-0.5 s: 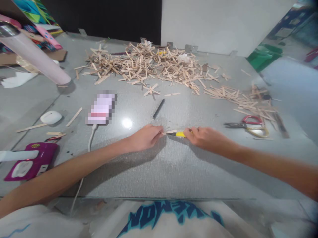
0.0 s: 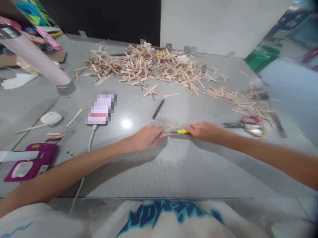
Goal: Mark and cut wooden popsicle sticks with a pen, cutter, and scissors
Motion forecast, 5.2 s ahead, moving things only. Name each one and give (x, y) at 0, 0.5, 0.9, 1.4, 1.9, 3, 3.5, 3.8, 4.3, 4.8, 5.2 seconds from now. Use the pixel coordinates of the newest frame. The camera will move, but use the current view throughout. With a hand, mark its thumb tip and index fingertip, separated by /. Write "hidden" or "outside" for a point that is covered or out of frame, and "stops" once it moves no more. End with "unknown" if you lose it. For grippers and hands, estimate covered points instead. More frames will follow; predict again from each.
yellow and black utility knife: (186, 132) (184, 134) (182, 136) (189, 131) (184, 133) (178, 137) (179, 134) (179, 133) (178, 134) stops
wooden popsicle stick: (167, 134) (166, 133) (166, 134) (163, 126) (162, 121) (158, 122) stops
left hand: (161, 136)/(158, 141) (162, 134)/(159, 140) (163, 134)/(159, 140) (166, 128)/(163, 134) (167, 127)/(169, 117) (166, 130)/(165, 118) stops
right hand: (187, 133)/(190, 134) (190, 131)/(189, 134) (191, 130)/(188, 134) (188, 134)/(190, 132) (184, 141)/(183, 140) (181, 143)/(179, 144) (178, 143)/(177, 144) (177, 140)/(177, 143) (177, 140)/(178, 143) (177, 143)/(176, 142) (177, 140)/(176, 141)

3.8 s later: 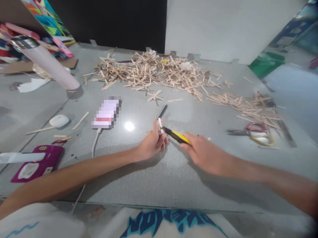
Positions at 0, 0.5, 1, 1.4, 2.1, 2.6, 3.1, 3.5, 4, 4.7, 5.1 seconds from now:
yellow and black utility knife: (181, 139) (181, 140) (178, 142) (179, 140) (188, 138) (188, 136) (185, 138) (185, 139) (183, 143) (188, 142) (184, 145)
wooden popsicle stick: (161, 126) (160, 127) (160, 126) (160, 127) (163, 123) (163, 126) (162, 126) (162, 127) (162, 128) (166, 130) (165, 130)
left hand: (167, 135)/(166, 123) (168, 136)/(167, 123) (167, 136)/(166, 123) (167, 135)/(166, 122) (168, 132)/(168, 123) (170, 137)/(168, 124) (169, 138)/(167, 126) (168, 138)/(167, 126) (168, 139)/(168, 126) (169, 142)/(170, 126) (169, 142)/(170, 126)
right hand: (179, 146)/(180, 149) (180, 147)/(180, 149) (179, 149)/(179, 148) (179, 146)/(179, 147) (183, 141)/(185, 148) (183, 139)/(187, 147) (179, 148)/(179, 151) (180, 147)/(181, 151) (182, 149)/(183, 153) (185, 149)/(190, 155) (183, 151)/(183, 155)

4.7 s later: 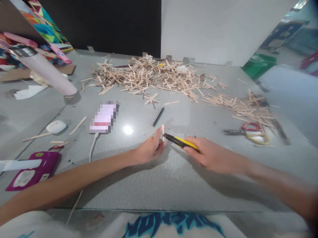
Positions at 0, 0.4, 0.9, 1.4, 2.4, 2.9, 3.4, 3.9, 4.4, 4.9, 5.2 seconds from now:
yellow and black utility knife: (185, 143) (182, 147) (183, 150) (183, 143) (180, 147) (187, 138) (230, 111) (187, 143) (189, 145) stops
wooden popsicle stick: (163, 132) (162, 132) (165, 132) (160, 126) (161, 128) (162, 127) (163, 126) (170, 134) (189, 136) hidden hidden
left hand: (166, 144)/(167, 129) (166, 144)/(167, 128) (169, 143)/(169, 128) (165, 134)/(165, 125) (166, 139)/(167, 128) (167, 138)/(168, 127) (167, 136)/(167, 127) (172, 145)/(172, 153) (166, 141)/(169, 138) (163, 140)/(168, 138) (164, 140)/(167, 140)
right hand: (181, 150)/(187, 157) (180, 153)/(181, 157) (181, 159)/(180, 160) (182, 148)/(186, 156) (182, 152)/(182, 155) (183, 143)/(193, 154) (221, 102)/(226, 120) (179, 137)/(175, 130) (194, 127)/(195, 129) unknown

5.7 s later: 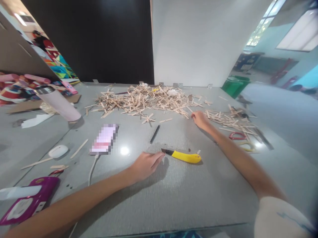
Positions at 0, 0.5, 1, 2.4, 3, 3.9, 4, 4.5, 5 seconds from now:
wooden popsicle stick: hidden hidden (173, 130) (160, 156) (168, 152) (171, 150) (169, 150) stops
black pen: (155, 134) (155, 134) (155, 134) (155, 134) (150, 138) (187, 141) (187, 141) (184, 140) (185, 143)
left hand: (161, 157)/(164, 157) (160, 157)/(164, 156) (150, 150)/(157, 140) (146, 146)/(156, 143) (149, 143)/(148, 147) (167, 164)/(170, 158) (167, 164)/(169, 159) (167, 166)/(169, 159) (164, 167)/(169, 160)
right hand: (193, 117)/(190, 118) (188, 111)/(188, 111) (176, 122)/(178, 121) (190, 139)/(182, 136) (181, 152)/(180, 157) (175, 146)/(178, 146) (171, 149)/(177, 149) (167, 148)/(175, 151) (168, 146)/(178, 153)

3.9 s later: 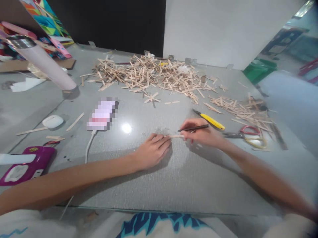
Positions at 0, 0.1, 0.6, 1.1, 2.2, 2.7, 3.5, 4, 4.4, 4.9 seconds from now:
left hand: (168, 149)/(172, 144) (168, 149)/(171, 144) (168, 151)/(170, 145) (165, 152)/(170, 145) (162, 151)/(168, 144) stops
right hand: (180, 132)/(183, 133) (175, 135)/(181, 136) (170, 133)/(179, 138) (171, 131)/(181, 139) stops

